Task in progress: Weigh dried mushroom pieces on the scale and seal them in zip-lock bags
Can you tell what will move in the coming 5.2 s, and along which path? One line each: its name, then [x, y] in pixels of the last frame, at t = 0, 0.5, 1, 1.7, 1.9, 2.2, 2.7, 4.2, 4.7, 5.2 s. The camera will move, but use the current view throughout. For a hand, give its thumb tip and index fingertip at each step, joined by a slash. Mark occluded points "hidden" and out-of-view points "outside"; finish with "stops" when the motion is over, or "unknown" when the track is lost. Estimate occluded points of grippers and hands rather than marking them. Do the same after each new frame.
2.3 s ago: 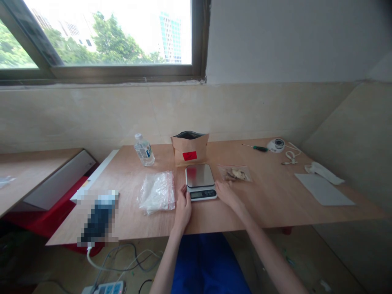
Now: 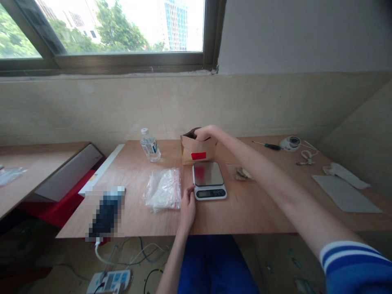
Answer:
right hand: [193, 145]/[193, 140] [191, 134]/[196, 138] [190, 125]/[198, 132] [213, 160]/[217, 170] [209, 161]/[212, 171] [209, 159]/[212, 163] [211, 160]/[211, 166] unknown

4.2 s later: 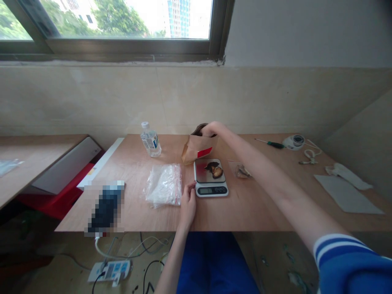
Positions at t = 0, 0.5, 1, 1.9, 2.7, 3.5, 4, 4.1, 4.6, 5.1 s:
left hand: [193, 189]/[196, 184] [193, 189]/[196, 184] [193, 189]/[196, 184] [194, 189]/[197, 183] [193, 189]/[196, 184] [194, 189]/[197, 184] [194, 189]/[197, 185] [194, 189]/[197, 185] [194, 188]/[197, 184] [181, 185]/[180, 180]

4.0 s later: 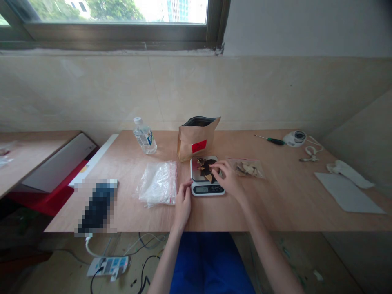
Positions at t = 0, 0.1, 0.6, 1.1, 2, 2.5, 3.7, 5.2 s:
clear zip-lock bag: hidden hidden hidden [161, 178] [164, 181] [164, 182] [164, 179] [191, 187]
left hand: [189, 187]/[193, 183] [189, 187]/[193, 183] [189, 187]/[193, 183] [175, 184]/[174, 179] [168, 182]/[168, 187] [167, 184]/[167, 189] [165, 187]/[167, 185] [182, 180]/[184, 190]
right hand: [214, 171]/[210, 167] [214, 179]/[211, 173] [215, 180]/[212, 176] [238, 206]/[235, 203] [197, 180]/[192, 179] [199, 159]/[196, 163] [166, 186]/[165, 188] [210, 176]/[210, 172]

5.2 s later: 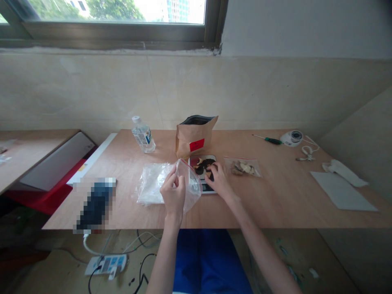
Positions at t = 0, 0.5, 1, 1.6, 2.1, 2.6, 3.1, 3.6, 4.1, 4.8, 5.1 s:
dried mushroom pieces: [206, 168] [208, 167] [189, 186] [198, 164] [204, 161] [189, 181] [194, 183] [194, 185] [195, 182] [203, 203] [206, 210]
clear zip-lock bag: [189, 185] [190, 189] [190, 191] [188, 190] [187, 190] [192, 191] [194, 188] [193, 190] [193, 188] [204, 196] [207, 203]
left hand: [179, 178]/[181, 188] [180, 181]/[183, 189] [178, 182]/[180, 172] [173, 183]/[180, 182] [172, 183]/[179, 188] [180, 180]/[185, 177] [178, 180]/[180, 172] [175, 180]/[181, 174] [172, 182]/[178, 174] [184, 186]/[183, 180] [185, 188]/[189, 191]
right hand: [208, 175]/[208, 170] [212, 167]/[214, 166] [188, 180]/[186, 181] [196, 168]/[196, 159] [201, 160]/[201, 154] [190, 173]/[189, 168] [195, 161]/[191, 155] [198, 161]/[195, 157] [213, 176]/[208, 168] [225, 194]/[214, 198] [235, 191]/[226, 191]

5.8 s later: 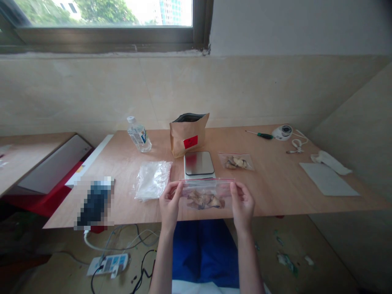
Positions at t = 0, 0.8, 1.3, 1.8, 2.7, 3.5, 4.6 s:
dried mushroom pieces: [205, 200] [202, 191] [200, 196] [201, 192] [201, 194] stops
clear zip-lock bag: [205, 194] [202, 187] [201, 191] [201, 188] [201, 189] stops
left hand: [182, 185]/[184, 184] [182, 179]/[184, 180] [187, 181]/[189, 182] [187, 177]/[188, 179] [190, 179]/[192, 179] [193, 182]/[194, 180] [196, 182]/[197, 181]
right hand: [232, 185]/[229, 185] [223, 180]/[219, 180] [218, 180]/[215, 179] [216, 176]/[214, 178] [212, 178]/[210, 179] [210, 180]/[207, 180] [202, 182]/[201, 181]

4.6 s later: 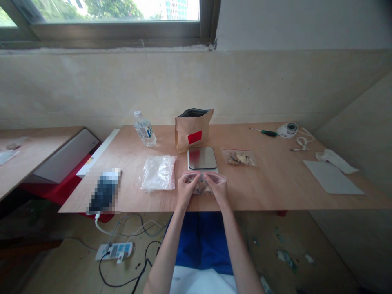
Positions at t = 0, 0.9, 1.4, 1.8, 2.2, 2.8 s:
dried mushroom pieces: [202, 187] [200, 186] [202, 188] [219, 190] [243, 174] [241, 167]
clear zip-lock bag: [202, 183] [201, 182] [202, 184] [219, 183] [241, 169] [243, 164]
left hand: [199, 175]/[200, 174] [186, 170]/[192, 173] [186, 169]/[188, 179] [176, 169]/[183, 173] stops
right hand: [205, 175]/[203, 175] [218, 171]/[210, 174] [227, 170]/[214, 175] [243, 170]/[232, 176] [257, 163]/[268, 161] [221, 143]/[222, 137]

